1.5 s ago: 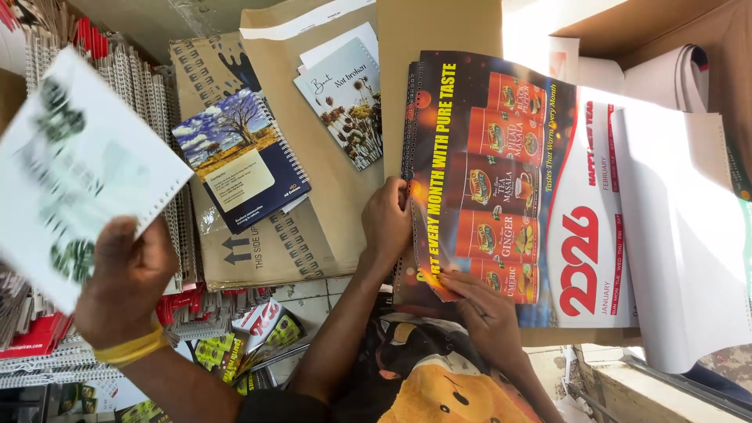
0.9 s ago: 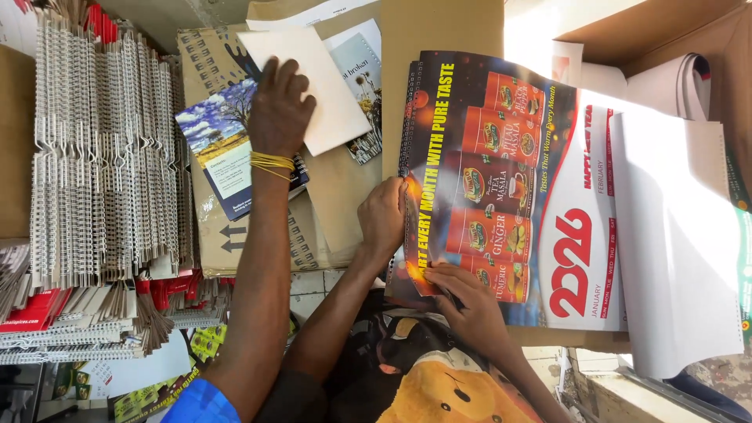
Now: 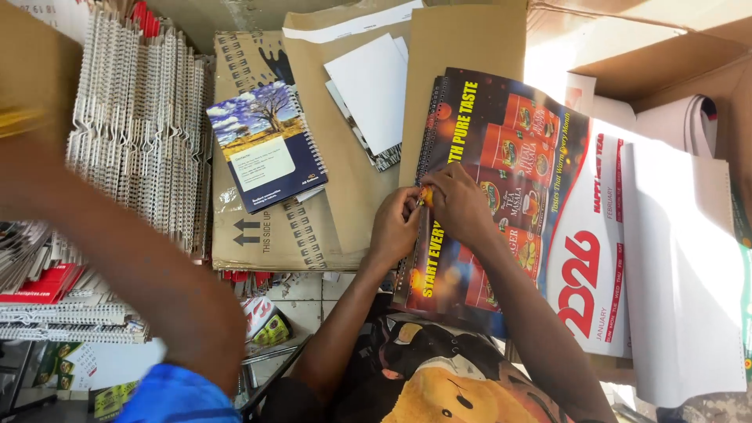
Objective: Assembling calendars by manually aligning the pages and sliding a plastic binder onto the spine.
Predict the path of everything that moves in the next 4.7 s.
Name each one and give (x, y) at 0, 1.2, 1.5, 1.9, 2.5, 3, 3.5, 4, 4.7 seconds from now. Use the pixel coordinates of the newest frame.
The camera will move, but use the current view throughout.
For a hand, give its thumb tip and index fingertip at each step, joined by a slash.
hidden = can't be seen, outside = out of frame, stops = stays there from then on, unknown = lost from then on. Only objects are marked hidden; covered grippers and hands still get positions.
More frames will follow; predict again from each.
January calendar page with red tea tins: (523, 211) (516, 218) (509, 213) (526, 207) (551, 213) (536, 219) stops
left hand: (418, 206)/(419, 190) (420, 191)/(415, 189) (417, 206)/(414, 184) (417, 230)/(410, 195) (484, 266)/(472, 228) (461, 220)/(431, 185) (474, 229)/(462, 191) (459, 220)/(451, 188) (448, 153)/(443, 126)
right hand: (435, 187)/(419, 182) (451, 184)/(439, 177) (427, 287)/(435, 232) (436, 322)/(443, 265) (476, 307)/(460, 267) (469, 303)/(459, 271) (466, 299)/(454, 268) (474, 300)/(457, 270) (468, 292)/(456, 263)

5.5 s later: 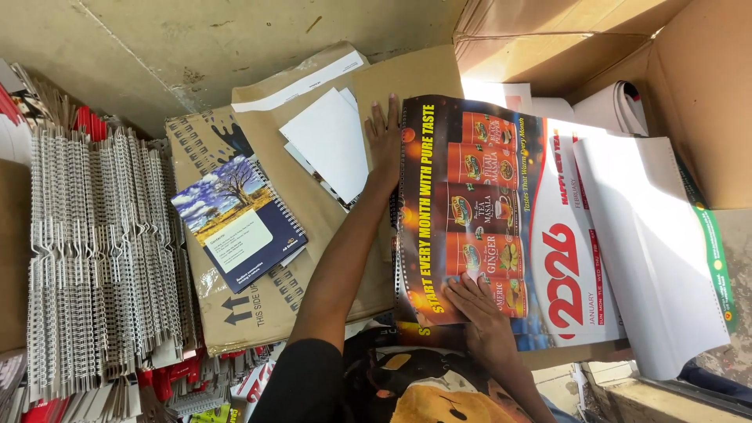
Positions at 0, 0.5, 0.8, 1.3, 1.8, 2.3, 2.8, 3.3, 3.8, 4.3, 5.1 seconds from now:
January calendar page with red tea tins: (511, 223) (549, 224) (596, 199) (623, 230) (597, 221) stops
calendar page with yellow-green curry tins: hidden (465, 229) (465, 229) (485, 221) (473, 225) (466, 223) (467, 223) (463, 224) (465, 226) (467, 224) (464, 219)
left hand: (429, 140)/(406, 99) (413, 157)/(393, 131) (403, 222)/(389, 206) (400, 240)/(396, 236) (390, 272)/(392, 263) (393, 299)/(394, 279) (397, 305)/(394, 276) (420, 322)/(394, 277) (425, 320)/(401, 277) (428, 324)/(407, 276) (404, 317)/(390, 275)
right hand: (470, 314)/(448, 290) (549, 293)/(545, 317) (613, 298)/(625, 292) (673, 333)/(684, 340) (440, 324)/(452, 276) (411, 335)/(406, 293) (418, 330)/(413, 301) (426, 316)/(418, 311) (428, 323)/(421, 308) (435, 322)/(427, 306) (417, 307)/(409, 296)

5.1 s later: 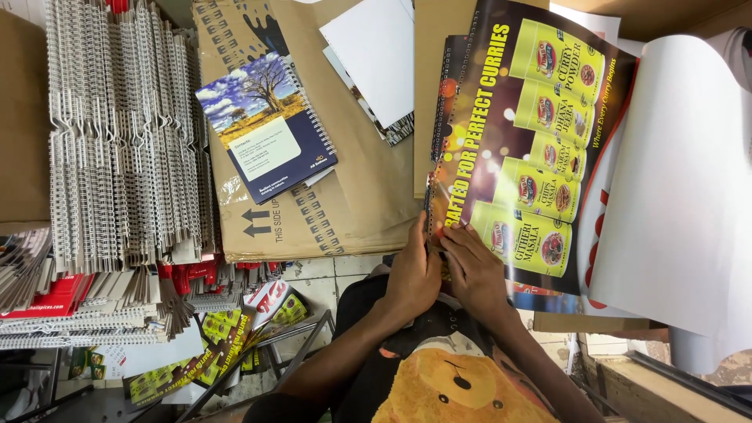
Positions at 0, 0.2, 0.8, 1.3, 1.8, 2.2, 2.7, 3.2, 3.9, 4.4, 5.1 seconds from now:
calendar page with yellow-green curry tins: (535, 155) (535, 155) (534, 159) (537, 153) (535, 159) (534, 154) (536, 155) (535, 151) (533, 150) (533, 159) (541, 169)
left hand: (432, 256)/(423, 211) (431, 256)/(426, 210) (428, 253)/(427, 210) (431, 251)/(432, 209) (423, 251)/(424, 214) (424, 259)/(427, 215) (429, 248)/(428, 211) (432, 235)/(428, 208) (444, 228)/(425, 200) (444, 188)/(444, 179) (476, 163)/(466, 115)
right hand: (446, 249)/(440, 236) (447, 250)/(441, 237) (444, 252)/(440, 238) (445, 246)/(442, 227) (443, 250)/(438, 231) (432, 245)/(428, 235) (436, 243)/(433, 242) (449, 242)/(442, 240) (453, 243)/(441, 241) (473, 248)/(468, 244) (494, 248)/(496, 242)

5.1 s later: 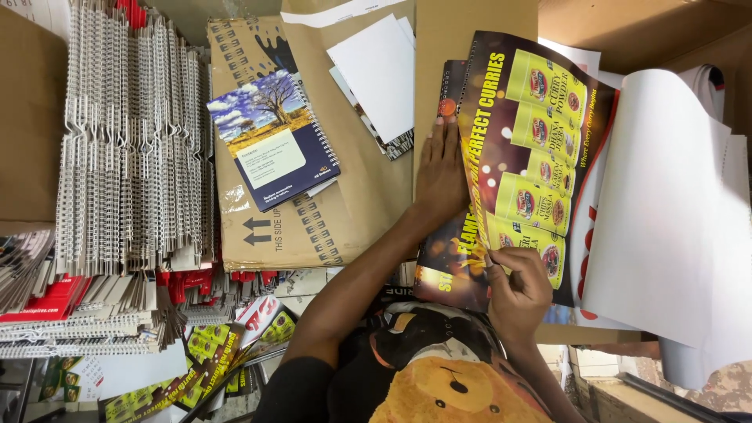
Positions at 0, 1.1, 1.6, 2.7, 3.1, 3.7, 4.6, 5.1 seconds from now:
January calendar page with red tea tins: (658, 211) (658, 211) (658, 211) (666, 210) (671, 220) (638, 191) hidden hidden
calendar page with yellow-green curry tins: (535, 182) (577, 209) (569, 192) (556, 179) (603, 186) (277, 224) outside outside
calendar page with flame design: (461, 235) (461, 235) (461, 235) (461, 235) (461, 235) (461, 235) (503, 208) (481, 232)
left hand: (472, 178)/(463, 134) (485, 117)/(472, 80) (484, 102)/(475, 64) (473, 152)/(471, 146) (493, 138)/(507, 125) (82, 298)/(88, 322) outside outside
right hand: (492, 256)/(493, 250) (500, 261)/(500, 256) (491, 267)/(488, 259) (581, 227)/(631, 209) (592, 238)/(633, 213) (590, 230)/(628, 213) (553, 194)/(564, 175) (531, 201)/(529, 185)

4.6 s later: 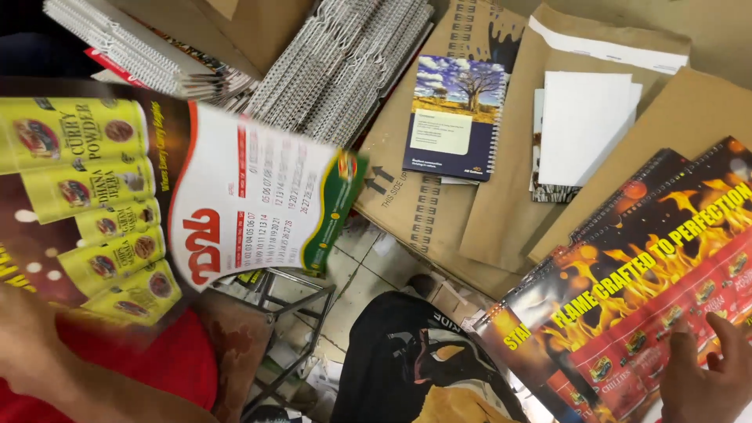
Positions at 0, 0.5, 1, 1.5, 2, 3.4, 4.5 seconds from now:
calendar page with yellow-green curry tins: (159, 200) (170, 255) (212, 233) (407, 261) stops
calendar page with flame design: (658, 300) (627, 305) (670, 283) (686, 288) (723, 296) hidden hidden
left hand: (11, 306)/(25, 308) (72, 263)/(86, 251) (162, 241)/(153, 228) (448, 283)/(460, 276) (567, 319)/(569, 322) outside outside
right hand: (683, 325)/(710, 316) (655, 315)/(665, 299) (643, 334)/(655, 319) (526, 335)/(594, 307) (523, 339)/(590, 312) outside outside

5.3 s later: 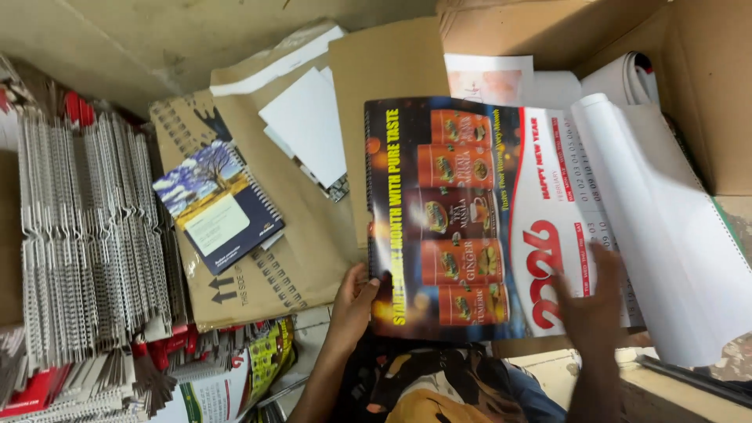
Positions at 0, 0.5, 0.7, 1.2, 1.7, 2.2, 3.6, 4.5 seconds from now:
January calendar page with red tea tins: (493, 221) (490, 241) (485, 244) (485, 228) (475, 226) (464, 230) (461, 222) (452, 229)
left hand: (374, 279)/(367, 264) (377, 277)/(379, 268) (390, 275)/(384, 269) (366, 269)/(351, 243) (408, 296)/(410, 259) (392, 279)/(403, 249) (384, 267)/(394, 243) (379, 316)/(383, 275)
right hand: (553, 272)/(591, 245) (372, 301)/(388, 240) (380, 298)/(392, 247) (445, 278)/(427, 276) (404, 321)/(410, 270) (396, 362)/(396, 276) (404, 352)/(385, 286) (389, 307)/(376, 290)

